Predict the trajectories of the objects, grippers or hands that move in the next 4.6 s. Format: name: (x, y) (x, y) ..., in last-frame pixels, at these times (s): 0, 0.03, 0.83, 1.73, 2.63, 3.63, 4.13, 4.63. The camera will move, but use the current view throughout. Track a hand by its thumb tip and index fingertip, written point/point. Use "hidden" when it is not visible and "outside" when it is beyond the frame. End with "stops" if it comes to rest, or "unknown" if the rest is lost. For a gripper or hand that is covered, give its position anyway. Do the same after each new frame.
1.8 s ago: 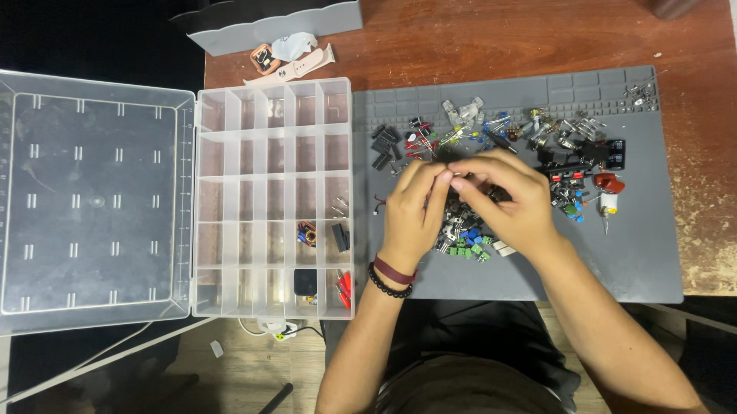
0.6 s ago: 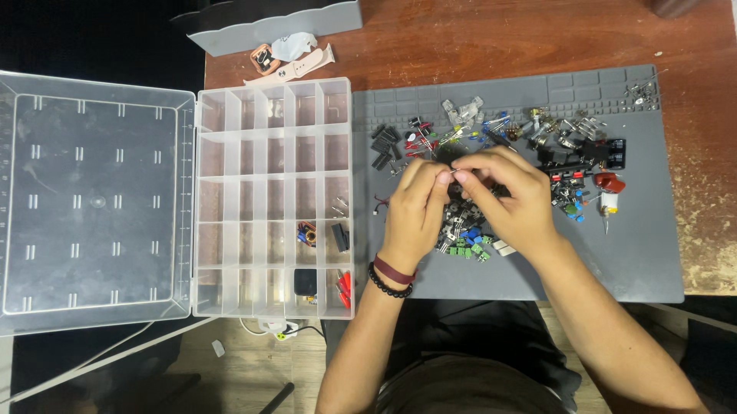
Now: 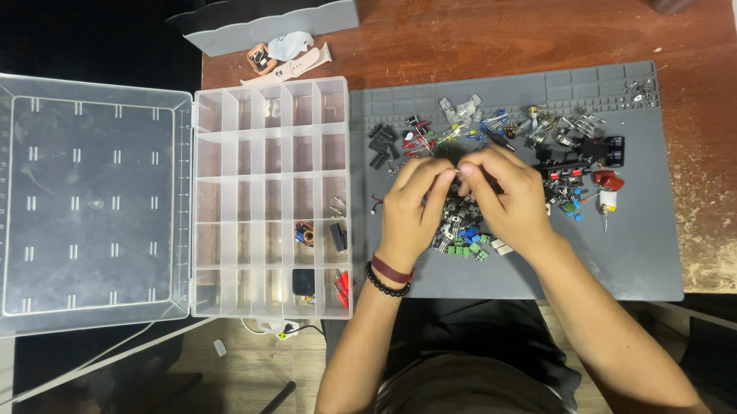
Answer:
left hand: (448, 173)/(455, 166) (447, 173)/(455, 169) (449, 177)/(450, 155) (447, 172)/(453, 164) (441, 170)/(447, 159) (451, 174)/(452, 161) (441, 175)/(448, 182) (446, 177)/(452, 170)
right hand: (463, 163)/(456, 171) (463, 163)/(455, 169) (480, 157)/(463, 145) (464, 165)/(461, 161) (463, 164)/(457, 164) (466, 163)/(464, 171) (456, 172)/(452, 164) (461, 165)/(458, 175)

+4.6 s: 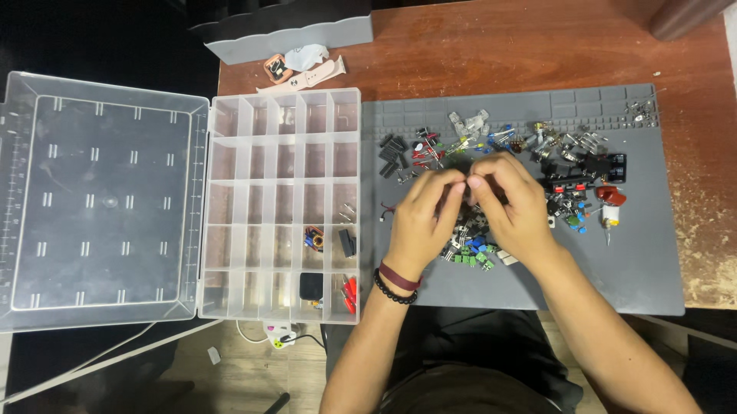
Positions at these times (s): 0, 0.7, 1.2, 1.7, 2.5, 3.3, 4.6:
left hand: (458, 185)/(464, 179) (455, 182)/(461, 183) (458, 185)/(463, 176) (449, 180)/(456, 182) (461, 187)/(470, 175) (447, 183)/(450, 196) (437, 180)/(445, 178)
right hand: (473, 175)/(470, 184) (470, 179)/(467, 171) (469, 178)/(465, 185) (465, 183)/(459, 179) (469, 179)/(475, 174) (457, 189)/(458, 184) (462, 169)/(439, 159)

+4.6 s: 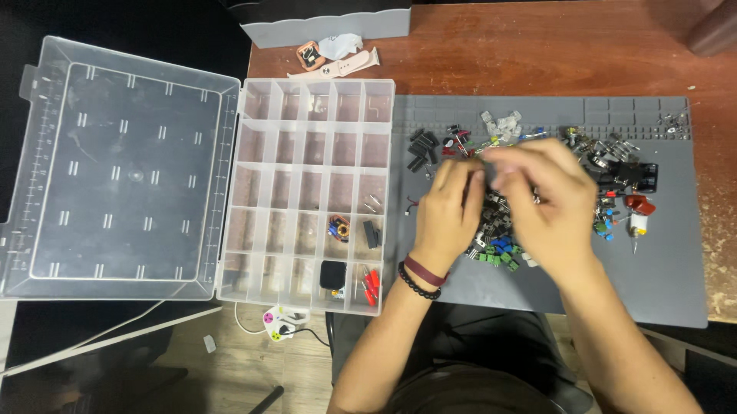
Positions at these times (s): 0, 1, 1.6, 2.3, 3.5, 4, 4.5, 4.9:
left hand: (477, 173)/(483, 172) (485, 179)/(489, 172) (488, 180)/(493, 178) (488, 179)/(494, 177) (489, 178)/(494, 174) (496, 178)/(503, 167) (503, 178)/(508, 164) (502, 179)/(510, 168)
right hand: (510, 161)/(488, 149) (533, 128)/(528, 118) (621, 147)/(616, 127) (618, 149)/(616, 132) (573, 141)/(570, 135) (499, 175)/(507, 162) (510, 169)/(508, 166) (509, 170)/(503, 180)

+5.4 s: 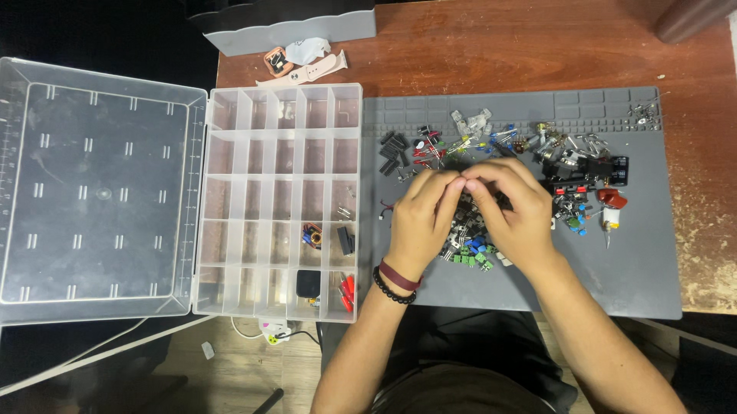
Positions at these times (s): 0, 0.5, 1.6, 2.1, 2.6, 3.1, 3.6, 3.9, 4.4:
left hand: (459, 182)/(463, 180) (471, 188)/(475, 174) (453, 178)/(463, 168) (469, 186)/(472, 173) (461, 186)/(469, 182) (461, 187)/(466, 196) (457, 185)/(458, 169) (465, 184)/(466, 176) (454, 182)/(459, 189)
right hand: (470, 176)/(465, 172) (479, 170)/(477, 185) (474, 176)/(464, 161) (476, 175)/(481, 183) (475, 179)/(479, 167) (474, 182)/(465, 176) (478, 176)/(468, 173) (482, 172)/(471, 180) (467, 183)/(466, 177)

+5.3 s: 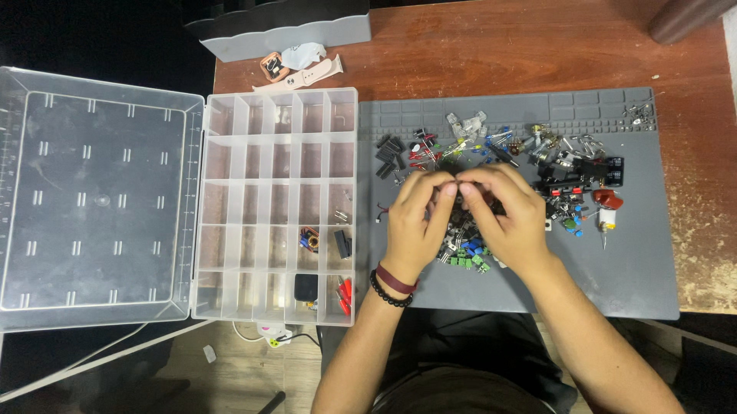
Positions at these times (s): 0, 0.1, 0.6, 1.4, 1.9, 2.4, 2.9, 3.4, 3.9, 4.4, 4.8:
left hand: (449, 185)/(457, 181) (447, 184)/(457, 176) (450, 181)/(459, 169) (454, 184)/(459, 176) (449, 183)/(454, 192) (455, 185)/(463, 174) (451, 186)/(461, 171) (457, 186)/(465, 181) (450, 183)/(456, 175) (465, 189)/(467, 180) (450, 183)/(460, 180)
right hand: (463, 180)/(457, 177) (470, 178)/(462, 178) (462, 184)/(460, 184) (465, 181)/(466, 170) (461, 186)/(454, 178) (462, 186)/(467, 180) (464, 183)/(469, 176) (461, 180)/(465, 185) (471, 182)/(461, 161) (467, 179)/(473, 182) (465, 186)/(470, 172)

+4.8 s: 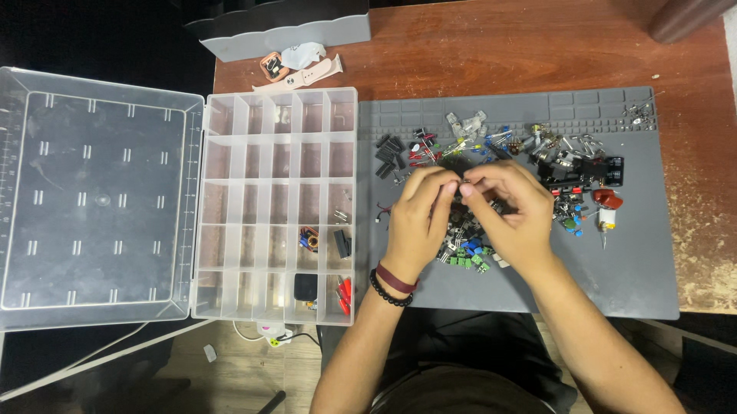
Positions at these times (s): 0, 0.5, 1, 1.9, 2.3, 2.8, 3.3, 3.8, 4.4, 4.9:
left hand: (450, 183)/(460, 180) (459, 186)/(460, 173) (451, 184)/(461, 174) (460, 185)/(460, 173) (469, 190)/(472, 175) (455, 185)/(458, 179) (460, 188)/(463, 177) (446, 183)/(453, 183) (459, 187)/(464, 177) (462, 187)/(468, 174)
right hand: (464, 186)/(470, 172) (475, 173)/(469, 188) (459, 188)/(464, 184) (480, 172)/(478, 156) (468, 183)/(483, 183) (460, 186)/(465, 177) (466, 181)/(462, 170) (455, 187)/(455, 178) (472, 174)/(471, 180) (470, 173)/(468, 190)

